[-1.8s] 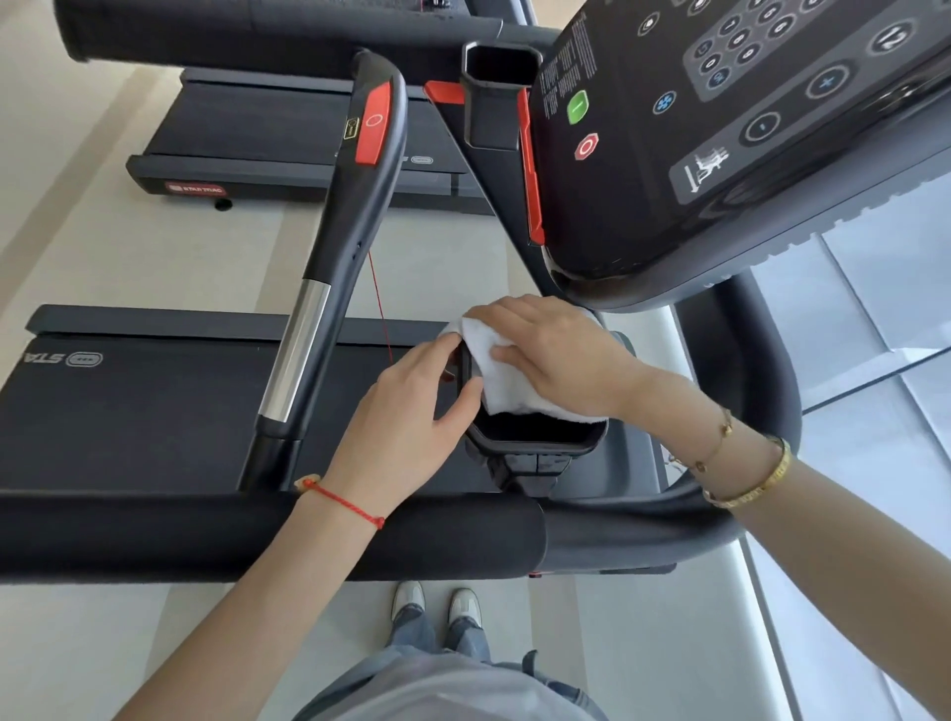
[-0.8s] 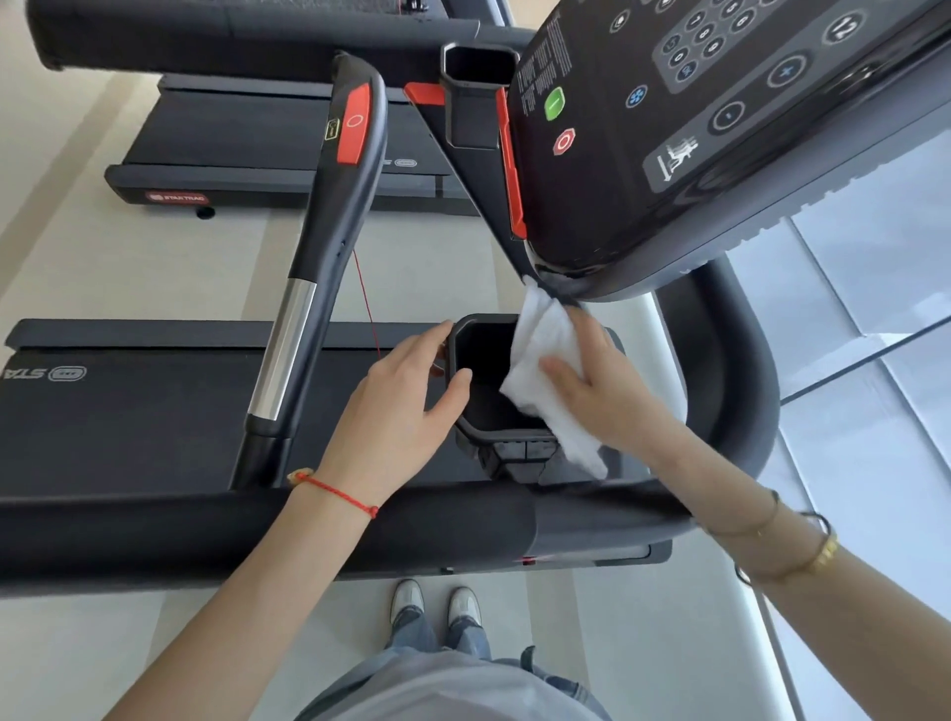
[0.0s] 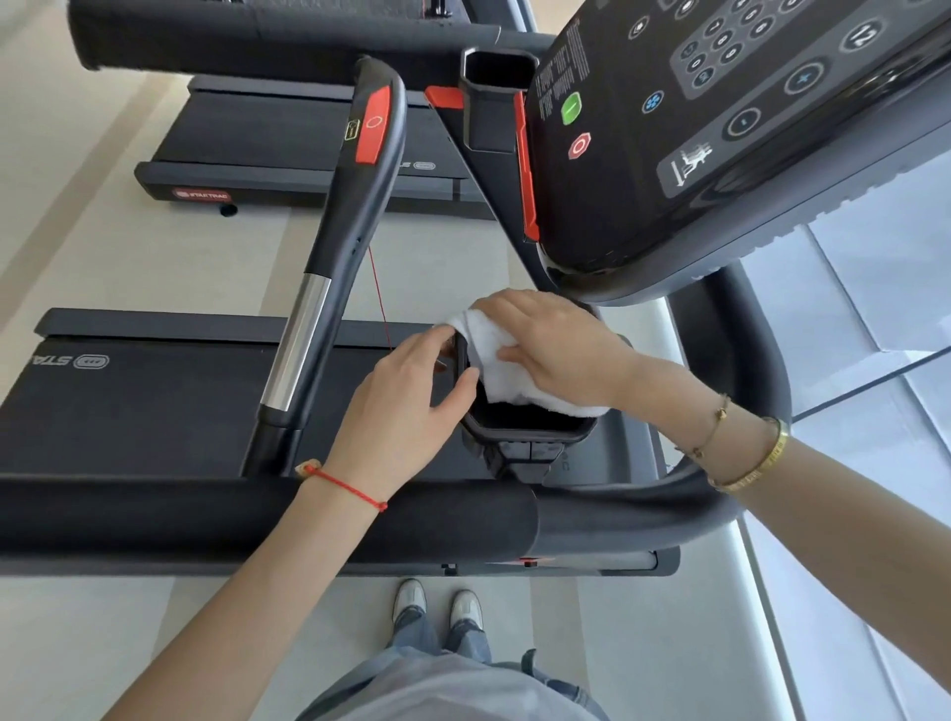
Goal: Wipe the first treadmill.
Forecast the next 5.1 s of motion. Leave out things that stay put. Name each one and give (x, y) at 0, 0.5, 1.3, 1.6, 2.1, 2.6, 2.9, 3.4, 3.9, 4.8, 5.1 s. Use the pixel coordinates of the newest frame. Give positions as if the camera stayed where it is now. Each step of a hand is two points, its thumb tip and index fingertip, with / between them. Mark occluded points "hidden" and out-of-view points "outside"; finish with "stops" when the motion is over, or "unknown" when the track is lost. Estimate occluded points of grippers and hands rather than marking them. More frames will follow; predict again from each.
white cleaning cloth: (508, 372) (517, 374) (555, 378) (545, 377) (526, 375) (532, 378) (552, 384) (546, 385) (522, 378) (605, 408) (527, 453)
left hand: (470, 370)/(460, 331) (471, 371)/(459, 324) (473, 370)/(464, 325) (473, 371)/(464, 327) (472, 371)/(463, 327) (473, 371)/(462, 326) (473, 370)/(460, 323) (472, 369)/(460, 325) (470, 370)/(464, 326) (471, 370)/(460, 322) (442, 353)/(453, 323)
right hand: (507, 350)/(486, 312) (520, 349)/(505, 314) (562, 371)/(572, 340) (550, 352)/(550, 311) (532, 349)/(519, 313) (537, 348)/(521, 312) (563, 378)/(570, 347) (555, 364)/(559, 321) (536, 355)/(517, 314) (614, 396)/(597, 365) (506, 449)/(492, 402)

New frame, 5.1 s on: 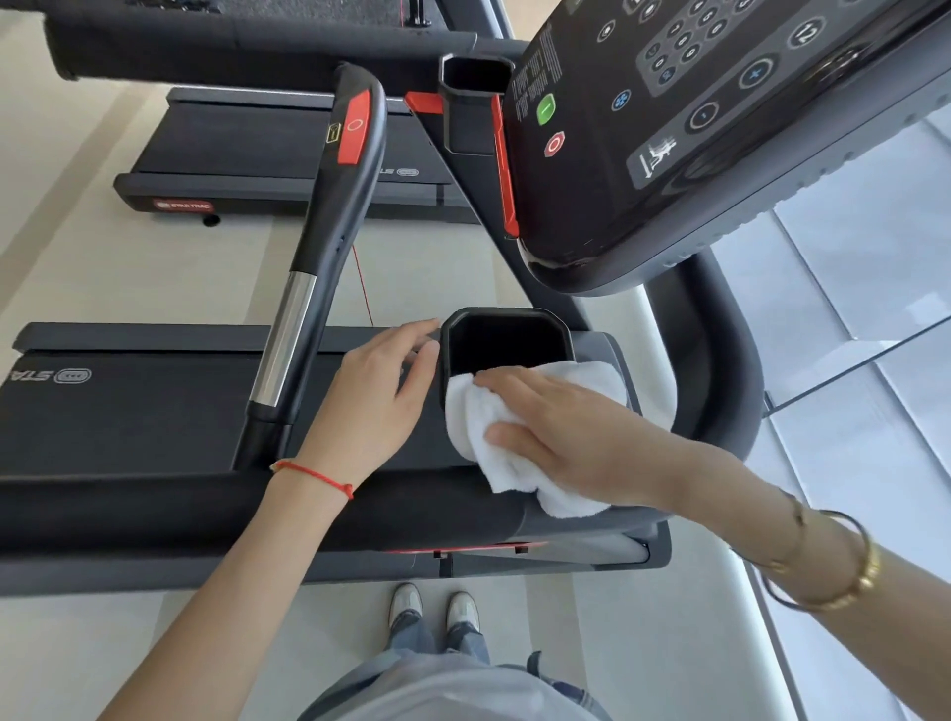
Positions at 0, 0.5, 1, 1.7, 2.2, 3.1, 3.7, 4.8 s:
white cleaning cloth: (513, 439) (567, 429) (545, 438) (539, 431) (555, 396) (537, 368) (495, 345) (479, 342)
left hand: (427, 345)/(437, 316) (437, 348)/(444, 320) (436, 346)/(443, 321) (438, 351)/(440, 319) (443, 358)/(445, 317) (455, 366)/(448, 317) stops
right hand: (492, 434)/(478, 391) (565, 435)/(552, 413) (540, 420)/(542, 424) (514, 425)/(516, 421) (561, 372)/(565, 339) (535, 352)/(527, 301) (491, 343)/(469, 290) (500, 330)/(465, 302)

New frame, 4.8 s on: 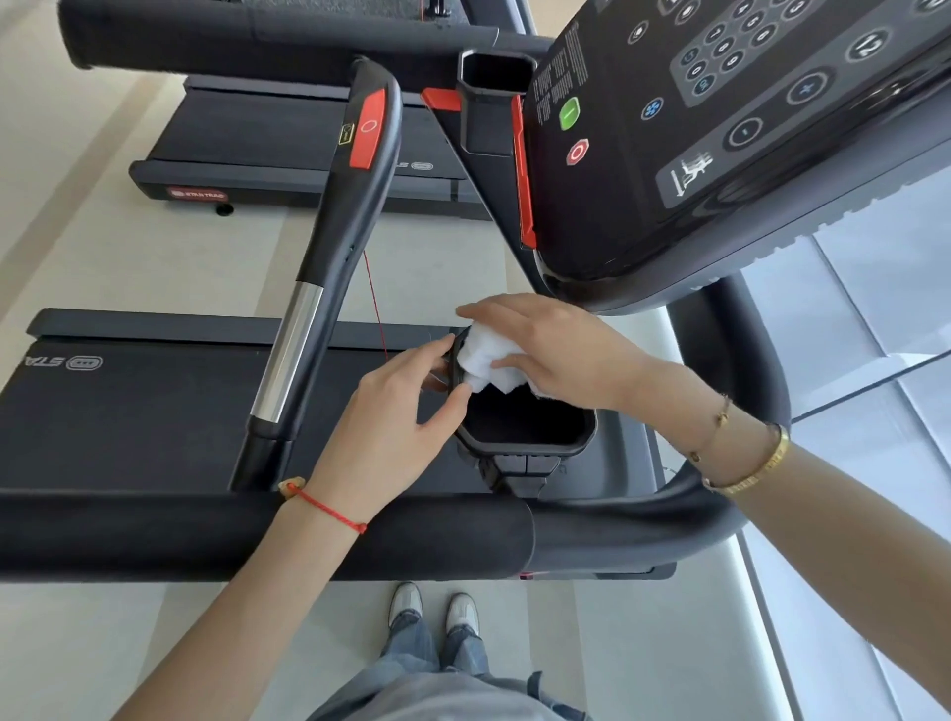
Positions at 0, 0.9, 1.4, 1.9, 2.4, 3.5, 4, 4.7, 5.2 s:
white cleaning cloth: (490, 358) (563, 400) (572, 406) (516, 454) (522, 450) (525, 451) (526, 447) (552, 420) (552, 402)
left hand: (466, 386)/(458, 334) (466, 386)/(455, 329) (467, 386)/(459, 331) (438, 363)/(451, 334) (448, 367)/(453, 332) (456, 382)/(457, 332) stops
right hand: (512, 347)/(476, 315) (563, 391)/(592, 401) (567, 403)/(603, 429) (472, 459)/(491, 436) (478, 446)/(499, 440) (503, 451)/(522, 450) (500, 453)/(530, 450) (566, 412)/(571, 394) (554, 395)/(568, 350)

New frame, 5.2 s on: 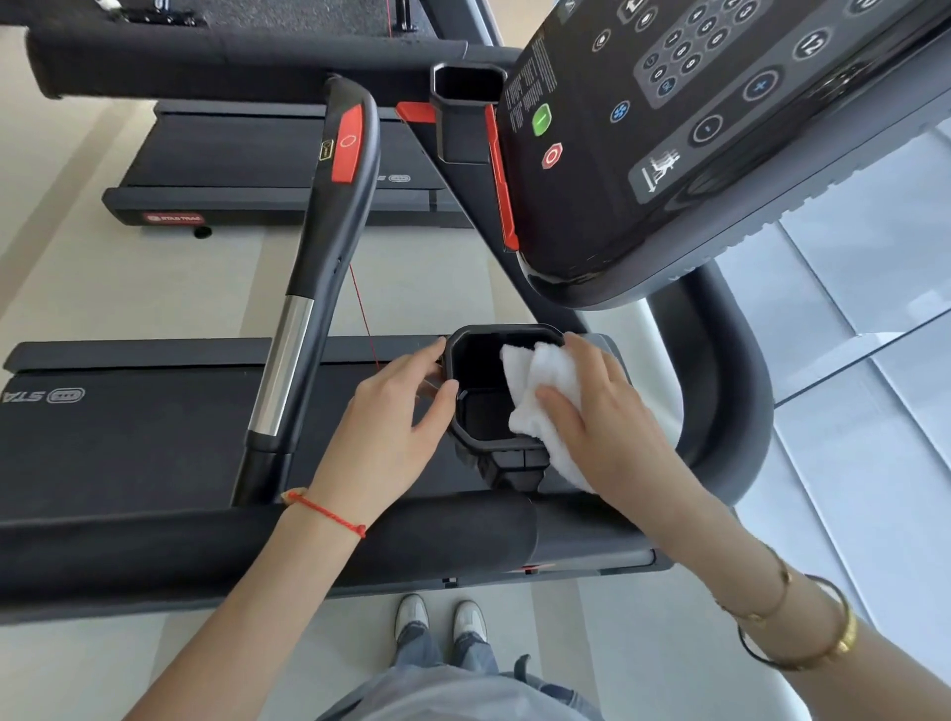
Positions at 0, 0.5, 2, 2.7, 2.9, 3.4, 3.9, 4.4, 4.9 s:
white cleaning cloth: (544, 395) (532, 379) (548, 398) (527, 437) (486, 445) (504, 444) (494, 444) (561, 414) (549, 392)
left hand: (449, 382)/(447, 330) (451, 382)/(448, 332) (449, 380)/(447, 332) (447, 381)/(445, 333) (432, 374)/(442, 335) (430, 369)/(441, 336) (425, 364)/(439, 333) (457, 388)/(447, 333) (456, 387)/(448, 332)
right hand: (545, 388)/(556, 345) (535, 372)/(531, 313) (550, 400)/(573, 339) (522, 456)/(520, 415) (461, 468)/(489, 436) (486, 464)/(509, 435) (475, 456)/(508, 435) (566, 439)/(567, 394) (550, 405)/(569, 394)

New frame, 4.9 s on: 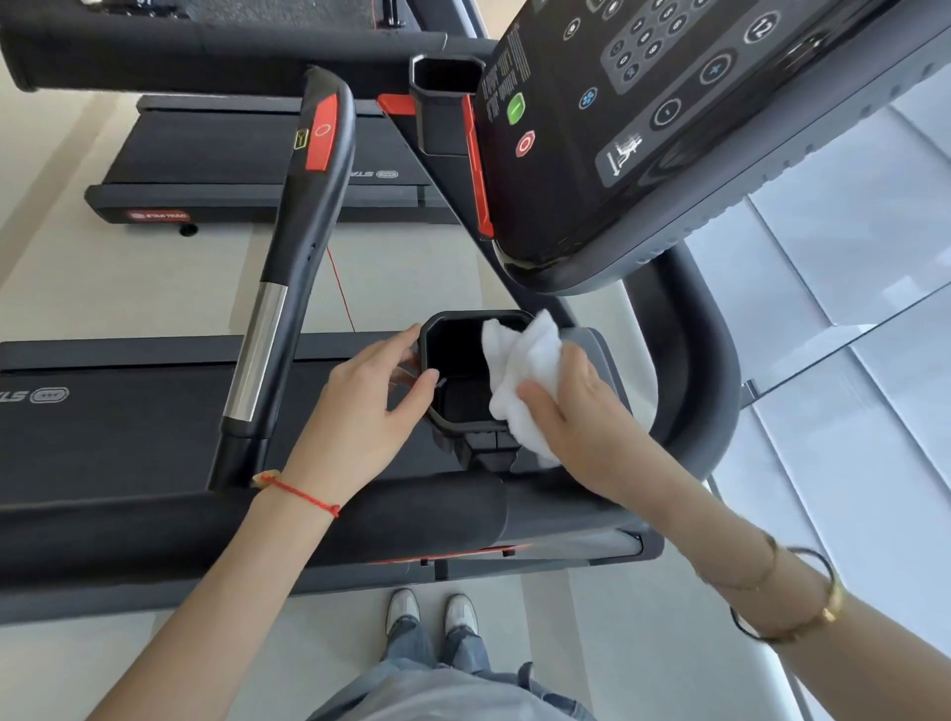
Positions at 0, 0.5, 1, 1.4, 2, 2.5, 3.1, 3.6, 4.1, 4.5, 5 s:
white cleaning cloth: (523, 375) (510, 365) (472, 354) (546, 382) (492, 492) (340, 514) (214, 551) (199, 549) (115, 544) outside outside
left hand: (431, 371)/(424, 317) (431, 369)/(424, 317) (431, 372)/(426, 320) (430, 375)/(422, 320) (355, 467)/(366, 416) (121, 517)/(155, 476) outside/(30, 496) outside/(21, 496) outside outside outside
right hand: (525, 388)/(543, 377) (515, 367)/(529, 305) (485, 366)/(462, 309) (553, 375)/(538, 320) (442, 546)/(437, 472) (233, 539)/(281, 481) (157, 536)/(205, 474) (157, 522)/(198, 481) (90, 494)/(144, 515) outside outside

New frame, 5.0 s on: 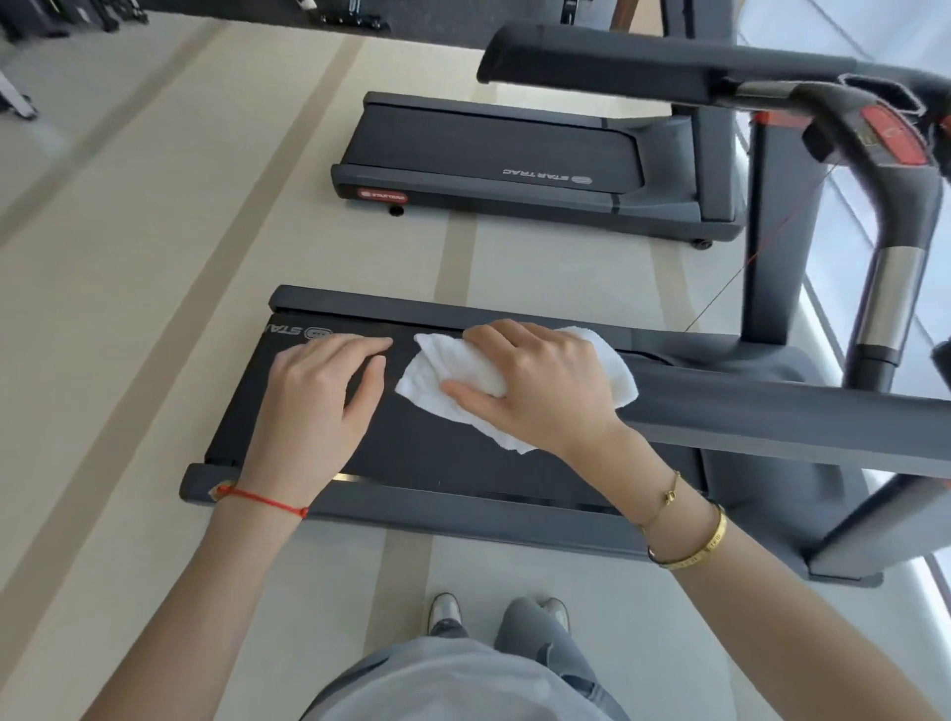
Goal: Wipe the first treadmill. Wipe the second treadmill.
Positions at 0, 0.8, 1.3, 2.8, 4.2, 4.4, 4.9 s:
white cleaning cloth: (490, 385) (255, 405) (25, 415) outside outside outside outside
left hand: (372, 362)/(383, 348) (87, 490)/(93, 469) outside outside outside outside outside
right hand: (451, 370)/(481, 350) (220, 407)/(261, 384) outside/(38, 393) outside outside outside outside

